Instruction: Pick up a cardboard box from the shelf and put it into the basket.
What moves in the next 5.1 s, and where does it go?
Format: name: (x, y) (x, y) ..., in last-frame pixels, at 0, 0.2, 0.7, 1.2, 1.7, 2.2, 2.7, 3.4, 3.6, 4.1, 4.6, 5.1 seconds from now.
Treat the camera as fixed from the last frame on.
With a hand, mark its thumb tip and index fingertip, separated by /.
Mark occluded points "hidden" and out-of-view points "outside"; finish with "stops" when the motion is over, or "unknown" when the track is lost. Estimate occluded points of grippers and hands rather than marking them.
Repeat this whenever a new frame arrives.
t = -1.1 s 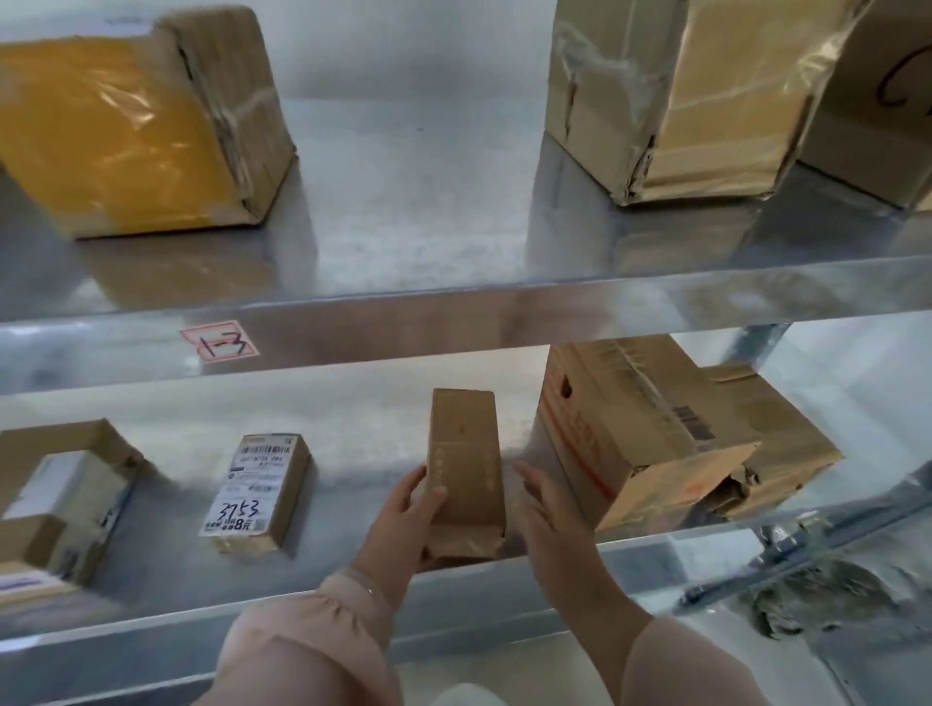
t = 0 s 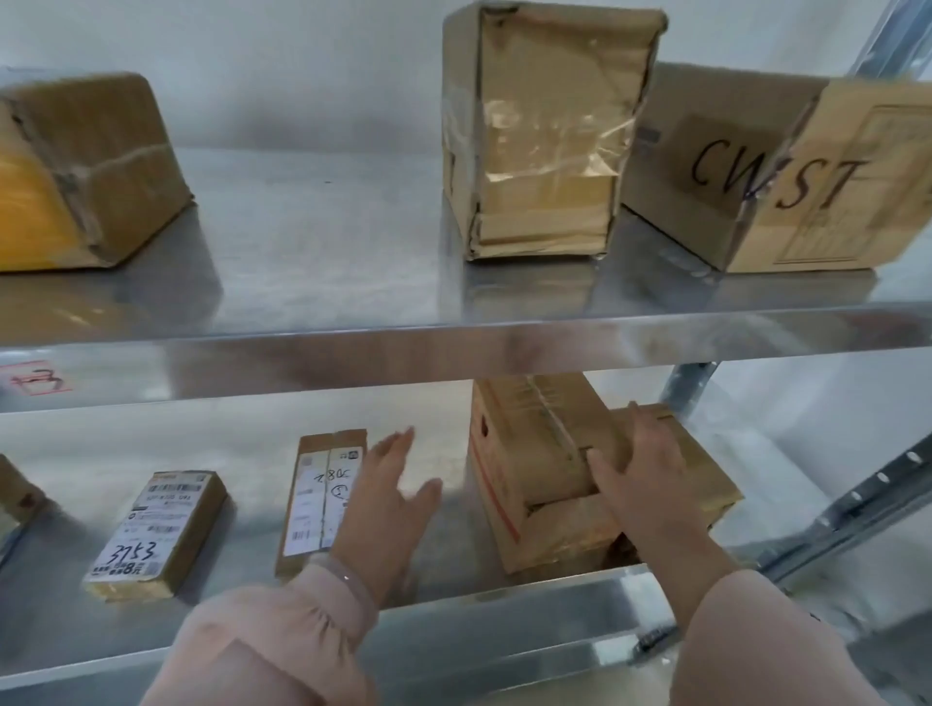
medium cardboard box with red print: (543, 466) (554, 464) (533, 462) (523, 469) (495, 464) (513, 469) stops
brown cardboard box with pink note: (692, 469) (692, 469) (692, 469) (692, 469) (692, 469) (692, 469) (686, 471) (708, 428) (703, 447) (742, 431) (607, 442) outside
left hand: (431, 477)/(409, 426) (538, 492)/(533, 453) (536, 449)/(490, 450) (484, 485)/(486, 463) (520, 451)/(447, 423) (469, 489)/(485, 451) (682, 486)/(663, 420) (729, 436)/(627, 421) (666, 436)/(669, 454) (687, 421)/(659, 398) (576, 461)/(545, 387) outside
right hand: (590, 448)/(630, 405) (595, 459)/(613, 444) (551, 490)/(532, 426) (576, 455)/(557, 442) (532, 467)/(512, 418) (555, 465)/(552, 419) (675, 468)/(697, 442) (743, 465)/(720, 434) (786, 434)/(776, 410) (757, 443)/(780, 398) (604, 446)/(629, 373) outside

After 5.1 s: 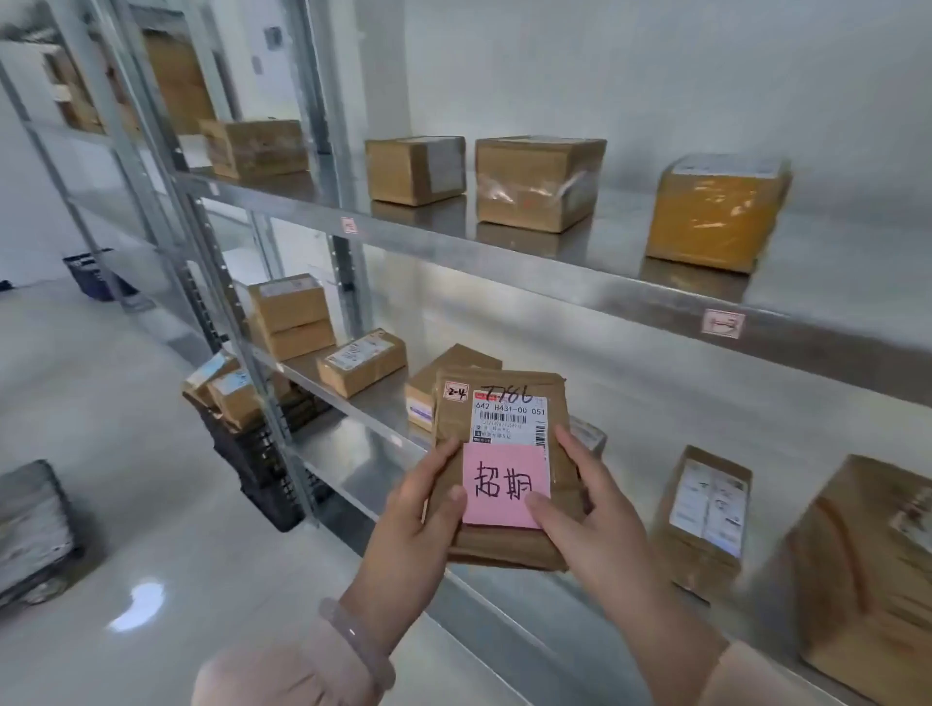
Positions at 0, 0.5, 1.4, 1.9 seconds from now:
brown cardboard box with pink note: (502, 466) (167, 439) (118, 315) (171, 326)
left hand: (465, 484)/(463, 438) (149, 491)/(128, 430) (106, 345)/(96, 316) (153, 338)/(168, 319)
right hand: (523, 495)/(553, 425) (199, 461)/(219, 397) (127, 317)/(153, 298) (171, 341)/(194, 326)

